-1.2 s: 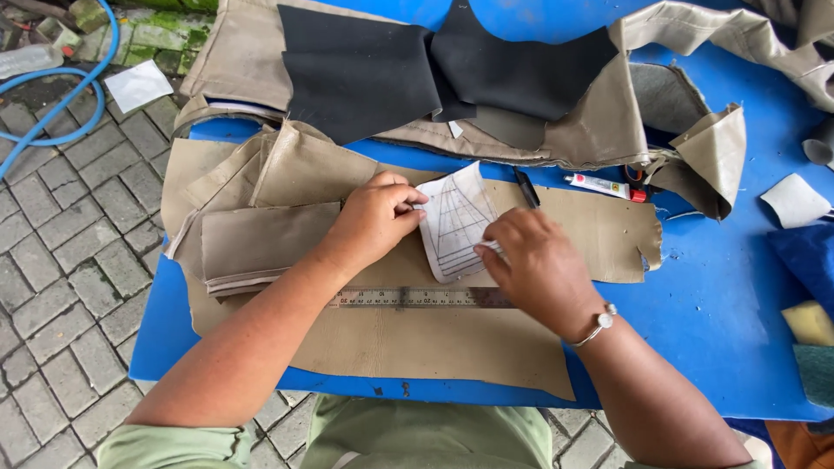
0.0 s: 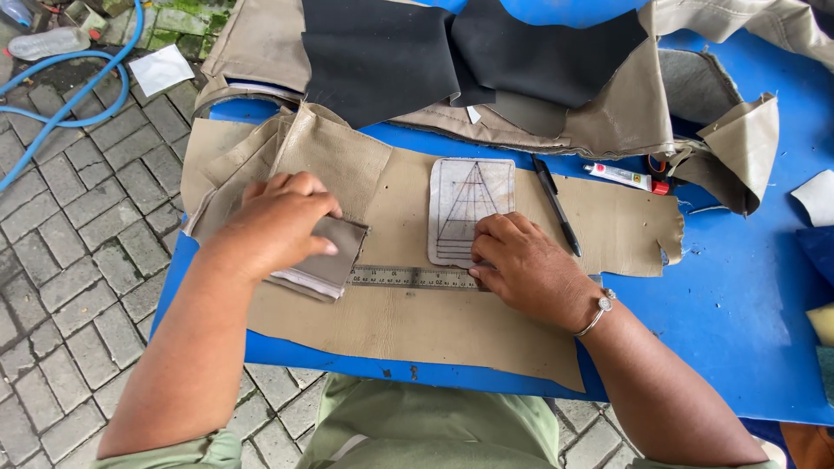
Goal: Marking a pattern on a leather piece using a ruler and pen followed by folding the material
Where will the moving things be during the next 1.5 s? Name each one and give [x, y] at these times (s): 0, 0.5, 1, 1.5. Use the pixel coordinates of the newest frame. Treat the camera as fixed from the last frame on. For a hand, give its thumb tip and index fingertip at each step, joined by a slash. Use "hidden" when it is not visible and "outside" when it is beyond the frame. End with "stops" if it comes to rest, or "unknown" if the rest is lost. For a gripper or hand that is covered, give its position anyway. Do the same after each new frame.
stack of folded taupe leather pieces: [310, 254] [433, 229] [470, 256] [478, 255]
left hand: [330, 249]/[333, 221] [450, 196]/[439, 181] [514, 239]/[507, 212] [487, 205]/[489, 228]
right hand: [472, 270]/[481, 259] [495, 229]/[507, 183] [503, 228]/[510, 179] [502, 220]/[512, 168]

